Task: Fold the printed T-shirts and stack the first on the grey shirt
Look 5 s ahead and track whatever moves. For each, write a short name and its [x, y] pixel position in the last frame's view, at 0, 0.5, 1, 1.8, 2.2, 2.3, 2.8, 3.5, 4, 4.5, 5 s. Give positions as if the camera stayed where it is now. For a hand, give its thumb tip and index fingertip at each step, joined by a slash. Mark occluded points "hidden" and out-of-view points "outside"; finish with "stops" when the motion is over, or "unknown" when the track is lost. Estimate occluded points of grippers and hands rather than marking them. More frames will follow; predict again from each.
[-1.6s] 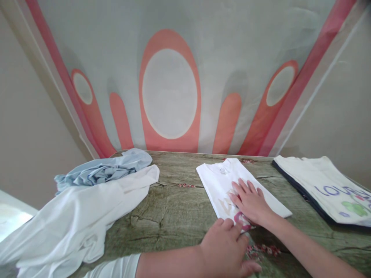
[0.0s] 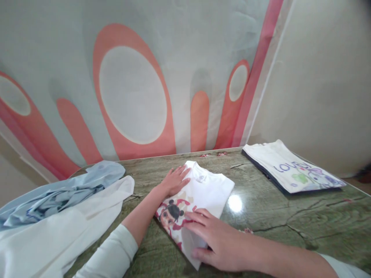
white T-shirt with cartoon print: [194, 201] [186, 190] [186, 188] stops
left hand: [189, 179]/[191, 169] [193, 172]/[195, 163] [225, 186]/[217, 180] [219, 180]/[218, 179] [221, 177]/[220, 177] [219, 172]/[218, 169] [217, 169]/[217, 168] [218, 167]/[218, 166] [218, 168]/[219, 167] [222, 177]/[223, 167] [219, 176]/[221, 163]

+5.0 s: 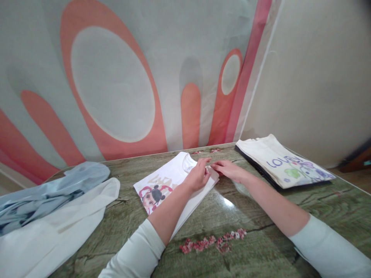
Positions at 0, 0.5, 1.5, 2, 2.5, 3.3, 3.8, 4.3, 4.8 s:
white T-shirt with cartoon print: [174, 188] [174, 188] [175, 187] [174, 189] [174, 189] [186, 202] [188, 201] [193, 194] [195, 190]
left hand: [210, 174]/[213, 160] [209, 174]/[214, 163] [200, 228]/[203, 201] [198, 233]/[201, 204] [193, 223]/[196, 197] [207, 250]/[202, 211] [215, 263]/[209, 217] [184, 211]/[185, 191] [179, 204]/[180, 187]
right hand: [211, 166]/[210, 169] [213, 174]/[212, 170] [218, 171]/[217, 174] [199, 202]/[195, 183] [203, 194]/[204, 174] [205, 185]/[203, 172] [196, 189]/[194, 173] [195, 179]/[191, 167] [191, 174]/[188, 164]

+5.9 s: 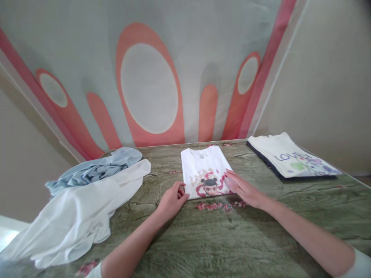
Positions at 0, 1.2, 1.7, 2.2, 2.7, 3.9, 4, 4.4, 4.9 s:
white T-shirt with cartoon print: [207, 171] [208, 170] [206, 171] [203, 173] [202, 172] [202, 175] [203, 174] [202, 174] [199, 173]
left hand: [187, 194]/[187, 188] [187, 195]/[186, 185] [186, 192]/[185, 187] [182, 199]/[183, 190] [177, 199]/[179, 190] [187, 158]/[184, 152] [184, 158]/[180, 152] [178, 152]/[175, 151] [187, 149]/[186, 150]
right hand: [231, 183]/[225, 173] [237, 195]/[235, 180] [234, 204]/[225, 187] [226, 200]/[219, 182] [202, 176]/[197, 167] [208, 154]/[209, 147] [209, 154]/[211, 147] [216, 159]/[219, 148] [228, 181]/[229, 166]

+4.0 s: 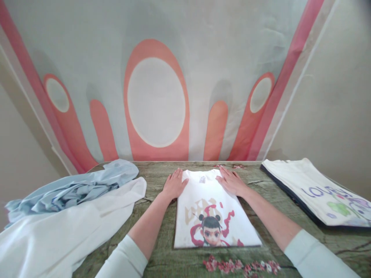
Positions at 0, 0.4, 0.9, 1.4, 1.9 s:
white T-shirt with cartoon print: [210, 205] [209, 205] [207, 205] [204, 209] [212, 211]
left hand: [187, 181]/[183, 172] [182, 172]/[178, 170] [193, 171]/[191, 171] [189, 177]/[192, 175] [189, 175]/[192, 175]
right hand: [218, 178]/[219, 169] [228, 186]/[230, 172] [249, 225]/[246, 199] [248, 229]/[244, 220] [249, 219]/[253, 225]

